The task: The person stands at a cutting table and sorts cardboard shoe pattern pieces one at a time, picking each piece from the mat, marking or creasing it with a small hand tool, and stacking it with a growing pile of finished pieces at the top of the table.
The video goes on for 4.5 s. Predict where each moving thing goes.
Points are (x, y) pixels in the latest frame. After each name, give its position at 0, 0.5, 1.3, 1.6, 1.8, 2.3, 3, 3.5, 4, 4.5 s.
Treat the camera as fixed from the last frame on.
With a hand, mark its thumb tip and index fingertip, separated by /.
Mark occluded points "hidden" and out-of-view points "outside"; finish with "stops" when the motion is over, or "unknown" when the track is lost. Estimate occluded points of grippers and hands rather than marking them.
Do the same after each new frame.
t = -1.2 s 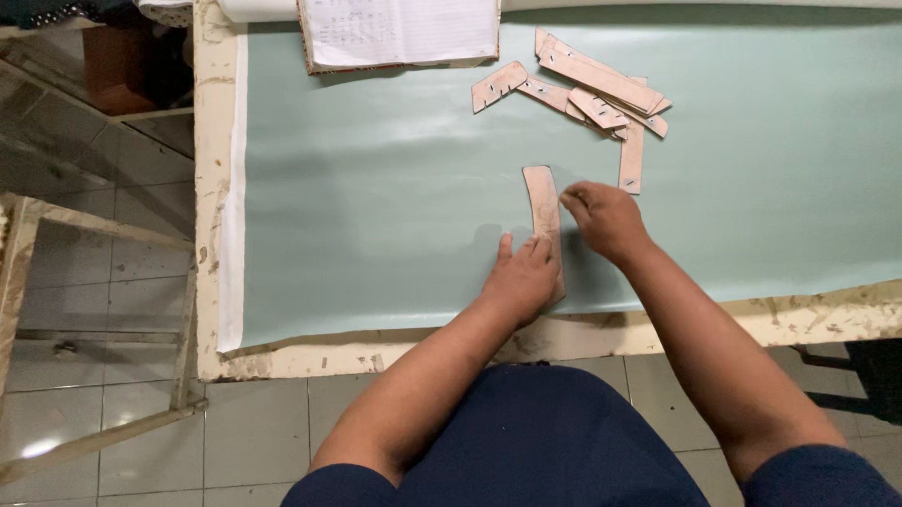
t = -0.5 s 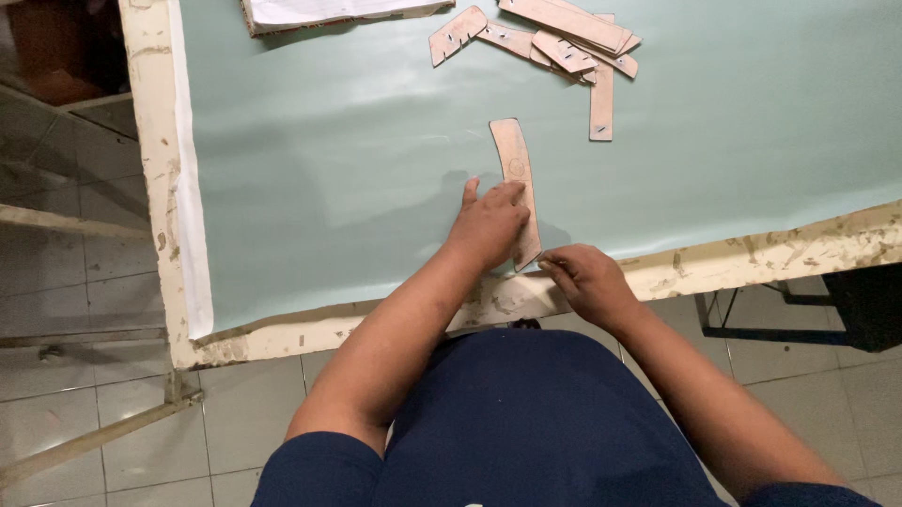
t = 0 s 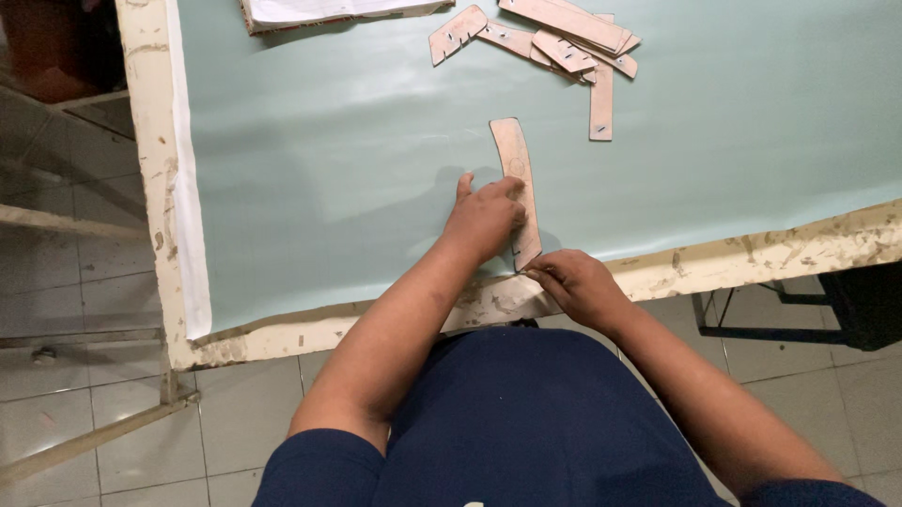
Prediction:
long curved notched cardboard pattern piece: (520, 190) (520, 190) (520, 190) (520, 190) (520, 190) (516, 192) (617, 238) (559, 183) stops
small thin marking tool: (527, 272) (521, 253) (517, 225) (519, 215) (517, 215) (550, 186) (639, 261) (588, 203) (583, 205) (581, 205)
left hand: (508, 221)/(517, 227) (510, 218)/(520, 223) (501, 213)/(513, 224) (502, 208)/(514, 220) (499, 201)/(515, 206) (491, 214)/(515, 199) (559, 233)/(569, 226) (542, 249)/(537, 200) (368, 204)/(341, 179) (285, 217)/(254, 204)
right hand: (530, 275)/(529, 272) (525, 257)/(525, 251) (520, 230)/(520, 225) (521, 218)/(523, 213) (516, 219)/(518, 215) (542, 192)/(543, 200) (631, 219)/(606, 239) (572, 227)/(589, 200) (566, 225)/(584, 196) (563, 230)/(583, 196)

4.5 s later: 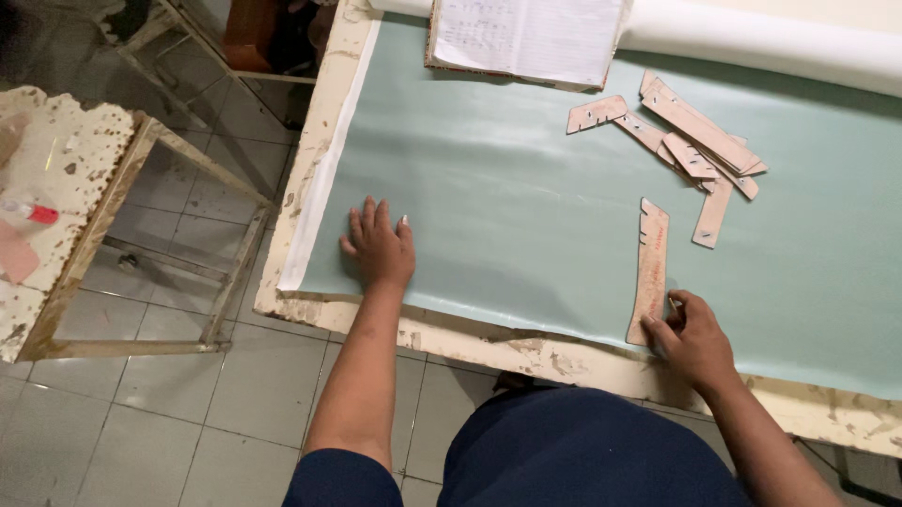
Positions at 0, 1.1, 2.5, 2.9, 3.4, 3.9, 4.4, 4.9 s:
small thin marking tool: (672, 303) (677, 305) (674, 321) (672, 321) (668, 320) (666, 322) (665, 322) (674, 299)
left hand: (404, 222)/(383, 202) (575, 292)/(579, 259) (605, 304)/(632, 297) (594, 296)/(613, 280) (597, 314)/(612, 298) (611, 327)/(620, 296) (617, 335)/(634, 301) (629, 335)/(647, 310)
right hand: (648, 320)/(676, 296) (650, 324)/(673, 294) (649, 351)/(662, 306) (647, 351)/(661, 306) (648, 347)/(661, 302) (645, 347)/(658, 304) (646, 347)/(659, 304) (673, 305)/(668, 291)

